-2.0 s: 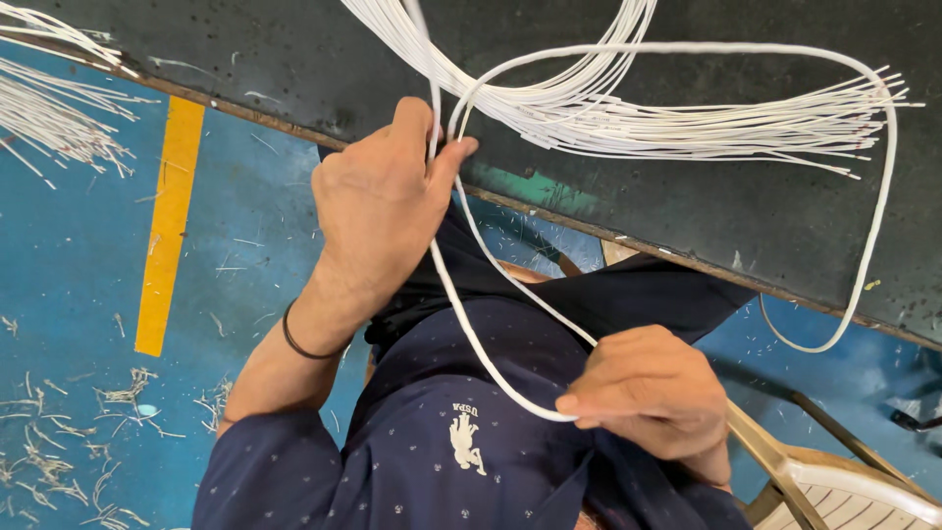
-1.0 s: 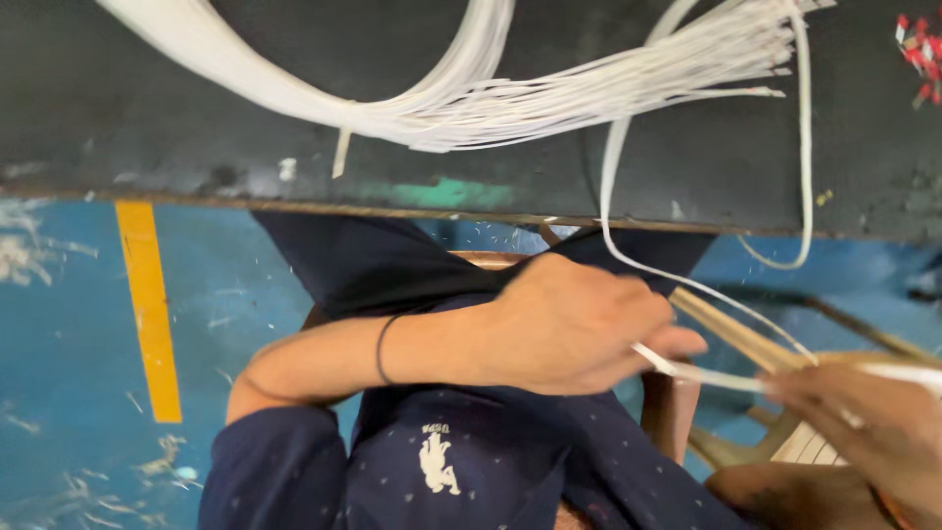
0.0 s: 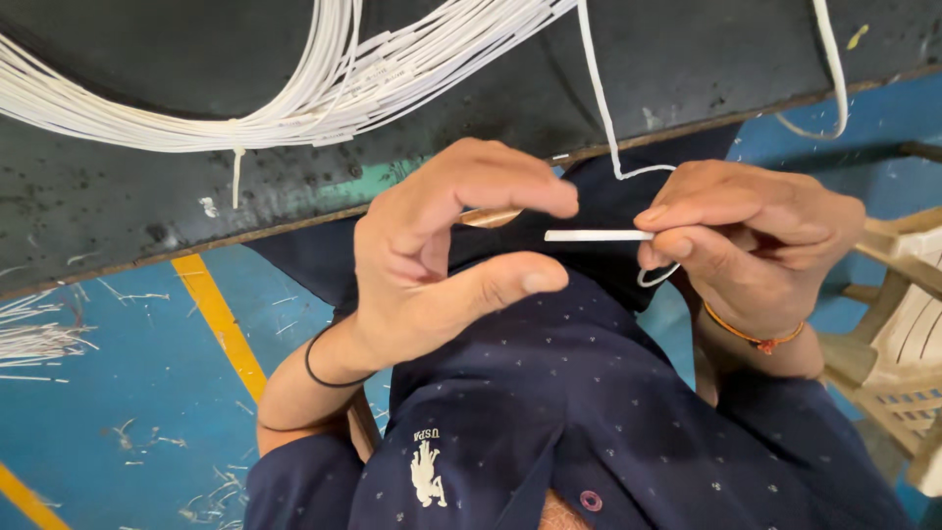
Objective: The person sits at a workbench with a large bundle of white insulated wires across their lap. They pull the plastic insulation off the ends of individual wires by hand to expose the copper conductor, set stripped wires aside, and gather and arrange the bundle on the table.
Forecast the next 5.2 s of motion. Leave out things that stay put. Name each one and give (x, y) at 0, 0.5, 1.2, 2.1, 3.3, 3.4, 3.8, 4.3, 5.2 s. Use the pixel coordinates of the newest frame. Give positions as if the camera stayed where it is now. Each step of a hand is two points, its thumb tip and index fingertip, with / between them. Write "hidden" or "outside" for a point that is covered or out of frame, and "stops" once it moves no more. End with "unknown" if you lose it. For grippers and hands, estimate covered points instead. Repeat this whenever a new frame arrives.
long white marker sleeve tubing: (615, 165) (625, 164) (627, 164) stops
left hand: (550, 284)/(549, 202) (567, 244)/(562, 219) (560, 268)/(575, 239) (585, 286)/(601, 219) (564, 239)/(571, 240) (558, 232)/(565, 240) (543, 222)/(549, 235) (552, 228)/(558, 242) (578, 261)/(595, 239)
right hand: (661, 229)/(659, 208) (652, 241)/(674, 217) (611, 245)/(638, 210) (632, 256)/(649, 223) (616, 260)/(625, 228) (618, 264)/(622, 229) (618, 272)/(620, 235) (625, 270)/(631, 233) (637, 241)/(641, 218)

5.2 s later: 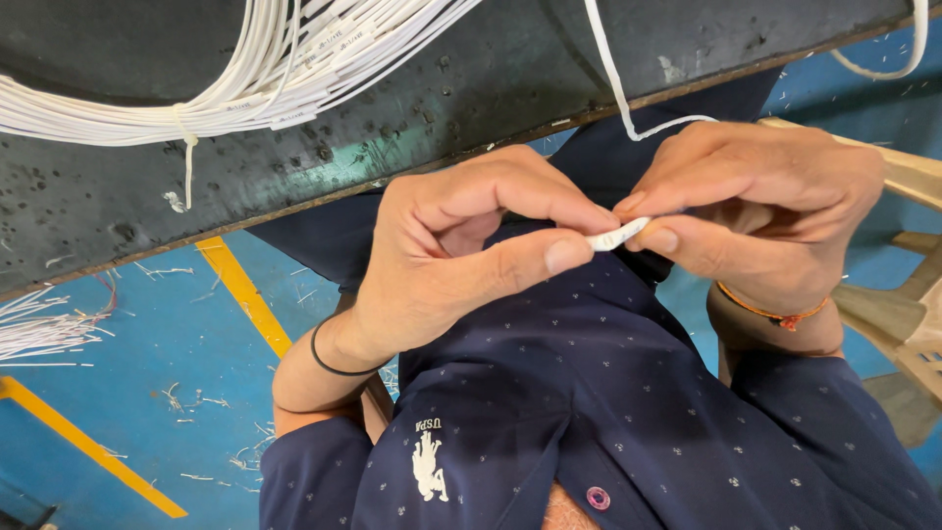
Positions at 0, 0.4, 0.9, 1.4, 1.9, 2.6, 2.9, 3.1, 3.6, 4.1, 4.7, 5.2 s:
long white marker sleeve tubing: (633, 134) (631, 133) (631, 130) (625, 131) (620, 130) (623, 128) (625, 134) (623, 132) (623, 130) (622, 130) (621, 130) (615, 125)
left hand: (567, 255)/(586, 230) (566, 249)/(580, 202) (553, 226)/(560, 215) (543, 236)/(558, 271) (493, 300)/(491, 298) (568, 258)/(559, 199) (538, 214)/(544, 210) (513, 199)/(533, 205) (524, 200)/(551, 210) (511, 201)/(557, 217) (532, 226)/(572, 225) (558, 262)/(587, 243)
right hand: (642, 222)/(646, 196) (620, 228)/(626, 198) (590, 239)/(574, 223) (571, 258)/(584, 242) (637, 339)/(617, 314) (607, 218)/(619, 143) (600, 227)/(605, 159) (608, 222)/(605, 180) (614, 221)/(615, 194) (624, 222)/(625, 194) (638, 219)/(641, 191) (661, 215)/(667, 188)

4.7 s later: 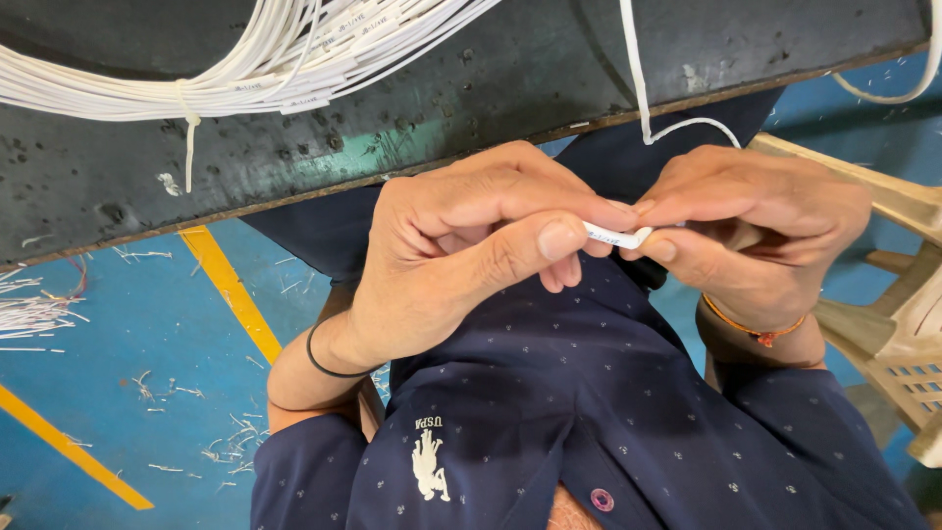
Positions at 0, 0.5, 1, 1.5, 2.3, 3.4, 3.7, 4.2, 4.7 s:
long white marker sleeve tubing: (648, 138) (641, 133) (641, 133) (639, 134) (686, 148) (761, 68) (767, 52) (746, 37) (802, 64)
left hand: (560, 232)/(598, 232) (584, 270)/(614, 251) (573, 278)/(613, 256) (568, 260)/(612, 246) (434, 99)/(458, 38) (328, 88)/(341, 32) (338, 93)/(357, 42) (326, 98)/(344, 43) (324, 113)/(343, 56)
right hand: (653, 228)/(658, 200) (674, 224)/(683, 198) (689, 231)/(683, 213) (677, 218)/(677, 195) (910, 77)/(846, 87) (887, 83)/(834, 132) (878, 102)/(835, 137) (791, 103)/(789, 83) (856, 123)/(846, 117)

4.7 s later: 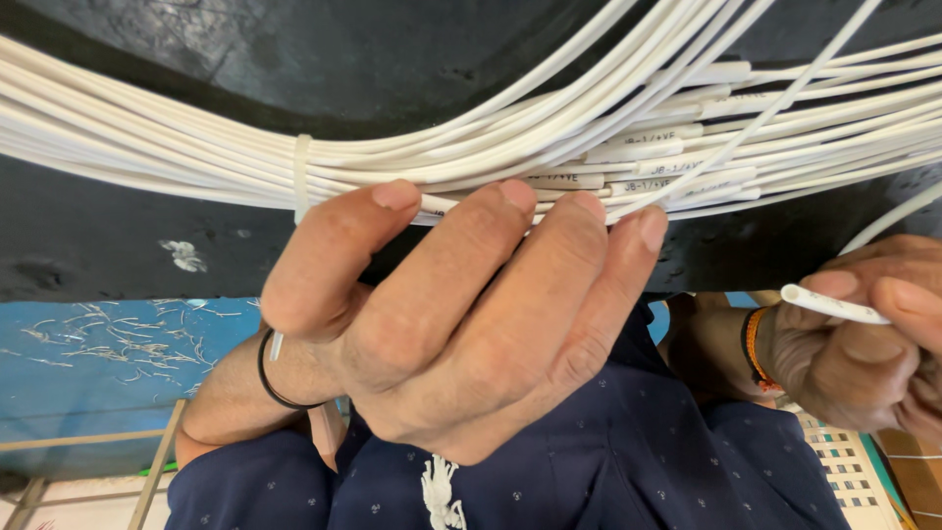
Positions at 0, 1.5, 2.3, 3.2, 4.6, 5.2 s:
long white marker sleeve tubing: (868, 233) (855, 215) (862, 210) (874, 218) stops
left hand: (516, 265)/(591, 233) (557, 242)/(607, 208) (546, 240)/(593, 211) (509, 256)/(599, 214) (502, 256)/(584, 225) (498, 259)/(577, 229)
right hand: (888, 316)/(873, 292) (807, 300)/(862, 292) (806, 319)/(852, 306) (836, 306)/(875, 299) (888, 325)/(884, 305) (880, 326)/(880, 310)

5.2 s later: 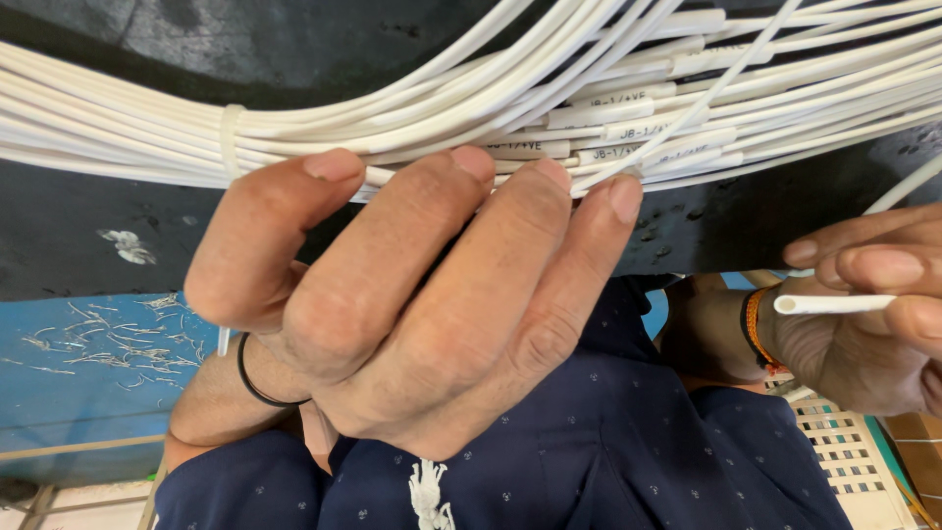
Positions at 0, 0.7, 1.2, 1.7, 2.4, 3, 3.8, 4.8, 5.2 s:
long white marker sleeve tubing: (886, 200) (885, 200) (884, 201) (886, 202) (887, 202) (884, 200) (884, 190) outside outside
left hand: (478, 249)/(560, 213) (476, 248)/(559, 212) (474, 242)/(557, 201) (471, 240)/(554, 202) (480, 241)/(563, 203) (472, 254)/(555, 215) (539, 203)/(609, 181) unknown
right hand: (890, 311)/(889, 293) (893, 313)/(888, 294) (890, 311)/(888, 286) (870, 312)/(890, 286) (755, 274)/(885, 284) (875, 300)/(876, 280) (866, 280)/(892, 272) unknown

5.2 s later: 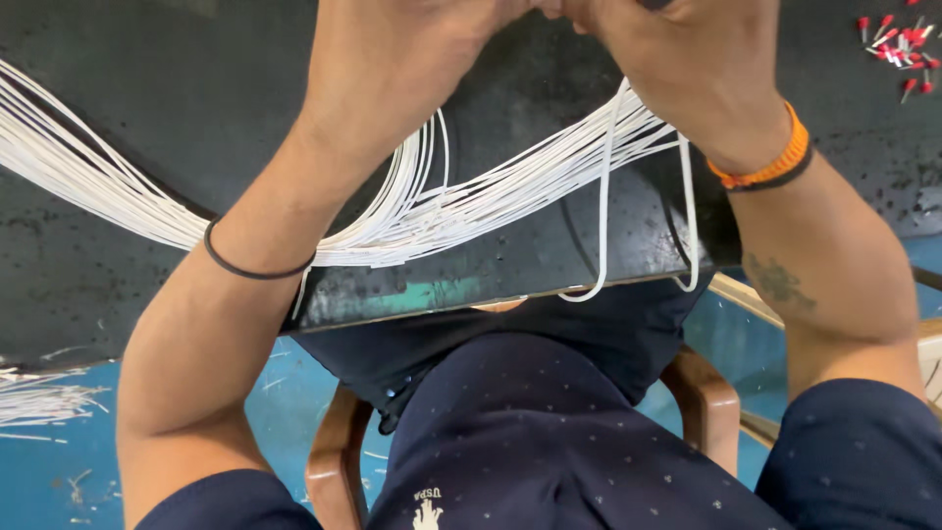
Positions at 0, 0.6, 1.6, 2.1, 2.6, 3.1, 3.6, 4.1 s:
long white marker sleeve tubing: (605, 184) (723, 9) (600, 230) (582, 224) (569, 225) (604, 242) (607, 183) (606, 190)
right hand: (568, 22)/(575, 33) (526, 156)/(491, 129) (504, 50)/outside (515, 40)/(509, 22) (502, 36)/(506, 31) (535, 116)/(526, 91) outside (576, 30)/outside

